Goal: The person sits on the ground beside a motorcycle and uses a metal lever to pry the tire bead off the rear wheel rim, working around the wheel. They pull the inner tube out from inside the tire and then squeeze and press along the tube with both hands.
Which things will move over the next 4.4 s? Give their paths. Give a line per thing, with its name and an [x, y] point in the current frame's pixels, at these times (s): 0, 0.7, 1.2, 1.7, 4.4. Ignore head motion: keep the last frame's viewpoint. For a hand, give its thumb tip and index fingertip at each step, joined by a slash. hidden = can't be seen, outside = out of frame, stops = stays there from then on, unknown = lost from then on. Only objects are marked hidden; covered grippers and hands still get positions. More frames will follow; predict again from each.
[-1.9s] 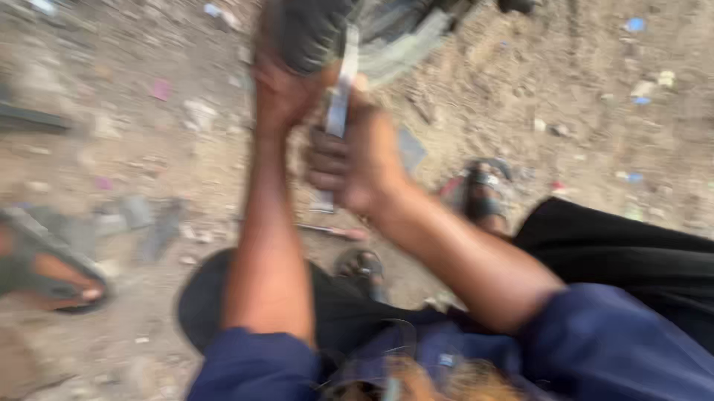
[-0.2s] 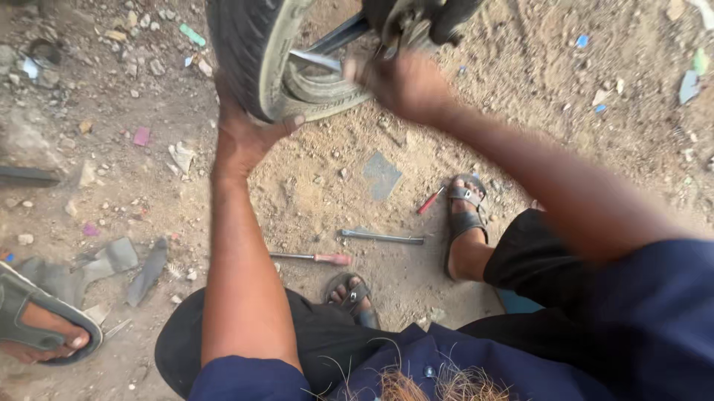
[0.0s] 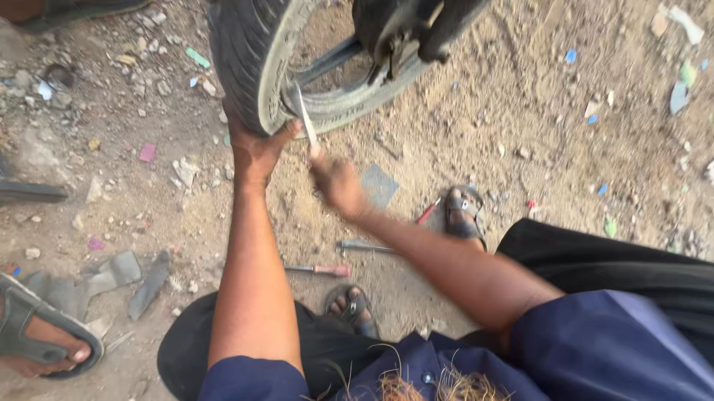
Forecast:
metal tire lever: [309, 134] [327, 170] [290, 152] [356, 135] hidden
motorcycle wheel with black tire: [307, 61] [307, 87] [317, 84] [329, 62] hidden
left hand: [310, 122]/[235, 75] [314, 131]/[240, 62] [302, 118]/[254, 73] [320, 125]/[273, 65] [366, 92]/[317, 37]
right hand: [313, 160]/[315, 173] [343, 172]/[315, 203] [307, 124]/[287, 162] [346, 156]/[354, 166] [381, 47]/[371, 64]

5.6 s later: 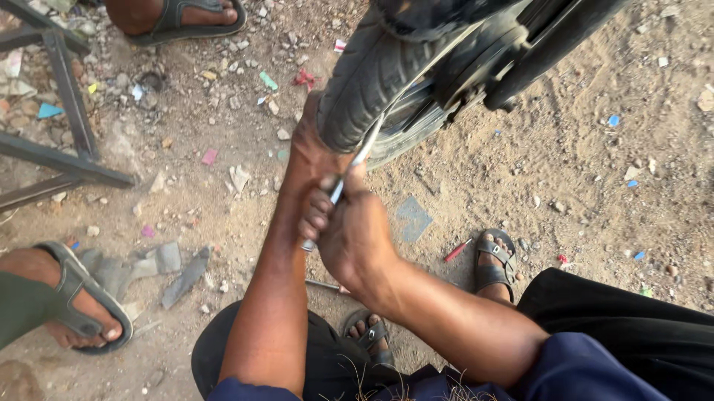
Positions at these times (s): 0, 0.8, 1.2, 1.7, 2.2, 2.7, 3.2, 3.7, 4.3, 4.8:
metal tire lever: [345, 178] [394, 132] [385, 128] [418, 176] [380, 168] [337, 141] [332, 128] [410, 160] [429, 118] [410, 199]
motorcycle wheel with black tire: [396, 84] [374, 68] [392, 61] [413, 63] [398, 76] [393, 77] [390, 76] [399, 78] [395, 61] [390, 58]
left hand: [372, 146]/[330, 97] [354, 129]/[313, 64] [366, 148]/[317, 83] [406, 104]/[335, 40] [380, 137]/[328, 71] [348, 115]/[315, 91] [336, 111]/[317, 87] [377, 153]/[341, 88] [364, 138]/[327, 64] [362, 130]/[334, 88]
right hand: [359, 173]/[332, 194] [403, 121]/[422, 164] [385, 147]/[383, 167] [409, 190]/[397, 194] [397, 180]/[359, 201] [363, 120]/[332, 147] [362, 97]/[322, 125] [406, 113]/[402, 163] [444, 129]/[419, 137] [408, 204]/[406, 212]

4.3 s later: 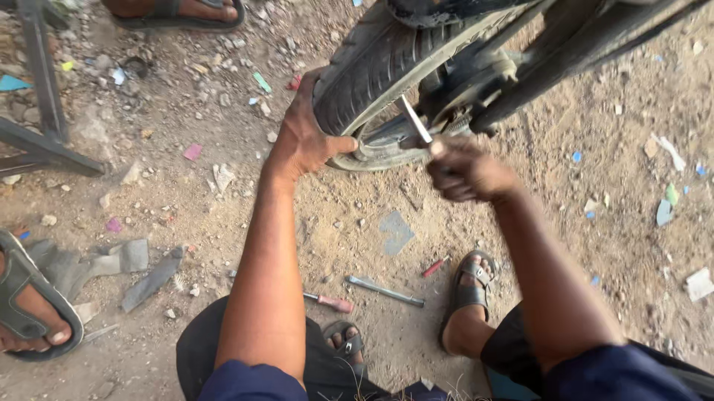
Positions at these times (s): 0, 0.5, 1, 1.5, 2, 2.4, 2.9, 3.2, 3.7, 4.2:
metal tire lever: [425, 135] [392, 213] [417, 165] [374, 174] [399, 163] [374, 142] [415, 142] [393, 135] [416, 162] [385, 167]
motorcycle wheel with black tire: [396, 78] [391, 75] [393, 100] [396, 107] [389, 104] [390, 91] [370, 102] [382, 97] [388, 100] [398, 102]
left hand: [359, 148]/[329, 72] [358, 141]/[333, 97] [382, 133]/[339, 52] [388, 141]/[341, 88] [374, 128]/[341, 79] [362, 126]/[332, 80] [354, 142]/[317, 71] [349, 160]/[313, 84] [370, 128]/[322, 83] [380, 129]/[335, 70]
right hand: [439, 147]/[414, 153] [390, 218]/[387, 226] [427, 187]/[393, 194] [389, 167]/[353, 189] [406, 128]/[401, 166] [395, 77]/[362, 115] [423, 121]/[438, 174] [401, 147]/[394, 167] [414, 186]/[392, 189] [399, 172]/[362, 197]

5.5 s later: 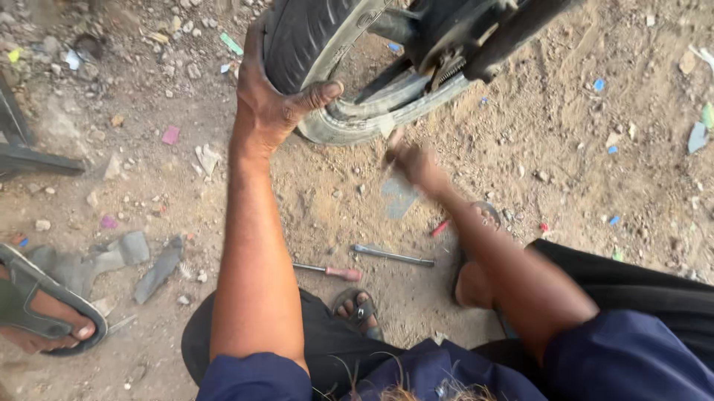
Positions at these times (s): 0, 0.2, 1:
metal tire lever: [392, 139] [345, 183] hidden
left hand: [336, 101]/[279, 12] [331, 92]/[282, 17] [344, 89]/[266, 2]
right hand: [389, 155]/[385, 161] [356, 189]/[349, 210] [386, 125]/[371, 135]

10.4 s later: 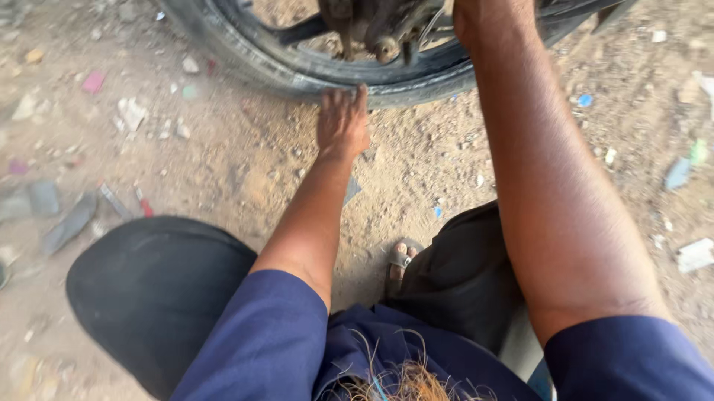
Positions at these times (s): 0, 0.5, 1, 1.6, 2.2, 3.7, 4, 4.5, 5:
motorcycle wheel with black tire: [357, 45] [374, 57] [364, 40] [398, 11] [411, 36] [434, 19] [425, 31] [400, 58] [395, 58]
left hand: [354, 121]/[361, 78] [369, 117]/[377, 69] [294, 93]/[296, 60] [291, 58]/[235, 35] [304, 70]/[229, 68] [366, 102]/[365, 75] [364, 95]/[362, 81] [376, 112]/[377, 98] [374, 124]/[374, 112]

